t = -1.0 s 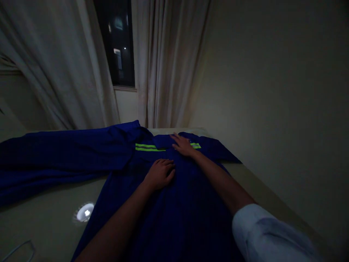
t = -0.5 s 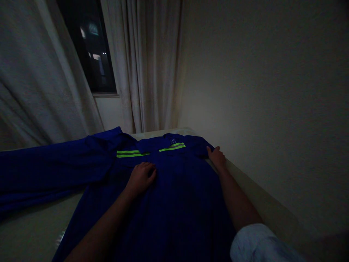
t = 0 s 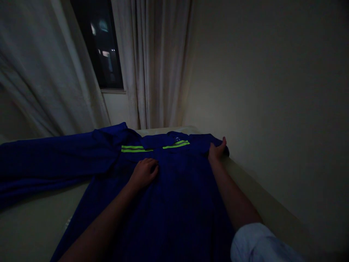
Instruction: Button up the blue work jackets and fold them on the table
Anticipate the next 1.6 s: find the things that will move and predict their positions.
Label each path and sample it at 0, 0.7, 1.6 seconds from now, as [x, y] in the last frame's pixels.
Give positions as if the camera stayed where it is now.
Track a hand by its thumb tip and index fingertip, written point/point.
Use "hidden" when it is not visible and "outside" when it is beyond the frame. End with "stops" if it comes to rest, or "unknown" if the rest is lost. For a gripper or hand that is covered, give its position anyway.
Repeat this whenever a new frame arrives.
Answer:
left hand: [157, 167]/[159, 166] [128, 144]/[125, 149] [133, 134]/[135, 131]
right hand: [210, 142]/[223, 135] [183, 156]/[178, 145] [191, 155]/[184, 143]

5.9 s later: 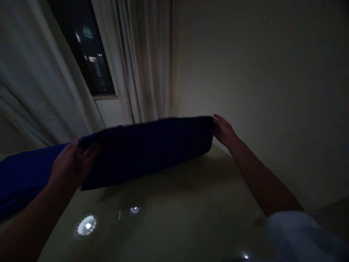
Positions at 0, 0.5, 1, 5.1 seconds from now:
blue work jacket with green stripes: [153, 149] [149, 149] [198, 179] [219, 159]
right hand: [212, 120]/[212, 117] [188, 153]/[184, 152] [181, 193]/[180, 169] [106, 99]/[105, 93]

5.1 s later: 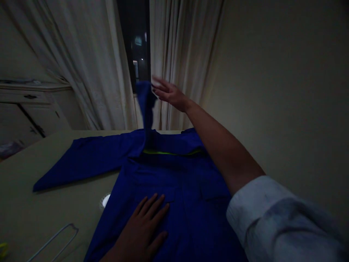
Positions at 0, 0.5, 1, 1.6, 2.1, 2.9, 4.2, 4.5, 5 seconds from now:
blue work jacket with green stripes and white logo: [169, 196] [170, 189] [183, 193] [178, 187] [183, 196] [185, 192] [180, 191] stops
left hand: [164, 231]/[171, 204] [165, 232]/[172, 204] [165, 230]/[171, 205] [166, 235]/[171, 206] [165, 231]/[168, 203] [183, 175]/[183, 180] [189, 168]/[189, 166] [188, 167]/[186, 167] [197, 194]/[188, 200]
right hand: [156, 99]/[154, 94] [167, 146]/[167, 145] [242, 127]/[247, 124] [185, 115]/[185, 109] [191, 158]/[184, 150] [187, 187]/[187, 186] [188, 179]/[189, 181] [187, 186]/[189, 182] [191, 236]/[187, 215]

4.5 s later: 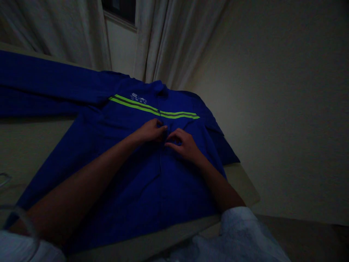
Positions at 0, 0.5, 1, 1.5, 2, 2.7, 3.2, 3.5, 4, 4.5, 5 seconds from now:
left hand: [169, 127]/[166, 128] [172, 154]/[162, 157] [162, 164]/[160, 164] [165, 160]/[161, 160] [168, 157]/[165, 156] [178, 150]/[172, 151] [191, 164]/[189, 162] [191, 186]/[183, 170] [164, 178]/[167, 177] [159, 171]/[164, 172] [159, 169]/[164, 171]
right hand: [164, 145]/[166, 142] [159, 185]/[158, 169] [163, 174]/[164, 169] [167, 165]/[166, 166] [167, 162]/[168, 164] [173, 155]/[176, 157] [186, 138]/[184, 136] [183, 139]/[179, 141] [175, 150]/[180, 142] [172, 158]/[180, 163] [170, 172]/[168, 166]

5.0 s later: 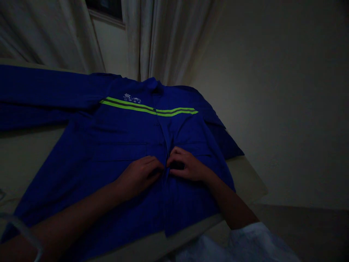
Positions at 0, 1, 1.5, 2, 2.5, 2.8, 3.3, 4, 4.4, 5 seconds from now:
left hand: [157, 171]/[162, 173] [157, 172]/[162, 172] [157, 170]/[159, 173] [158, 173]/[158, 175] [156, 172]/[157, 175] [158, 172]/[157, 173] [158, 172]/[156, 175] [158, 170]/[156, 174] [163, 176]/[160, 179] [162, 176]/[159, 180]
right hand: [169, 173]/[167, 167] [168, 176]/[166, 170] [166, 170]/[164, 170] [167, 171]/[164, 170] [167, 173]/[166, 173] [167, 170]/[166, 171] [165, 170]/[164, 170] [166, 173]/[167, 173] [165, 169]/[166, 169] [164, 168]/[165, 168]

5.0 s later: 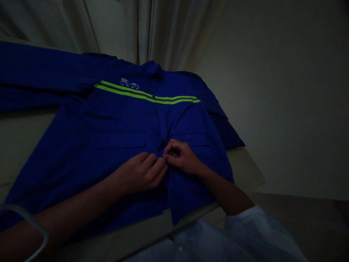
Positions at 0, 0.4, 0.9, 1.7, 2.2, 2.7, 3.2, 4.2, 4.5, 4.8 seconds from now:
left hand: [162, 165]/[159, 169] [155, 170]/[155, 169] [157, 162]/[157, 161] [161, 160]/[158, 163] [157, 135]/[159, 136] [155, 134]/[158, 134] [155, 133]/[156, 135] [154, 135]/[156, 138] [157, 136]/[158, 135] [158, 136]/[158, 135]
right hand: [163, 157]/[165, 157] [163, 160]/[163, 161] [162, 160]/[164, 160] [163, 136]/[162, 132] [166, 139]/[165, 134] [164, 131]/[162, 131] [163, 138]/[162, 135] stops

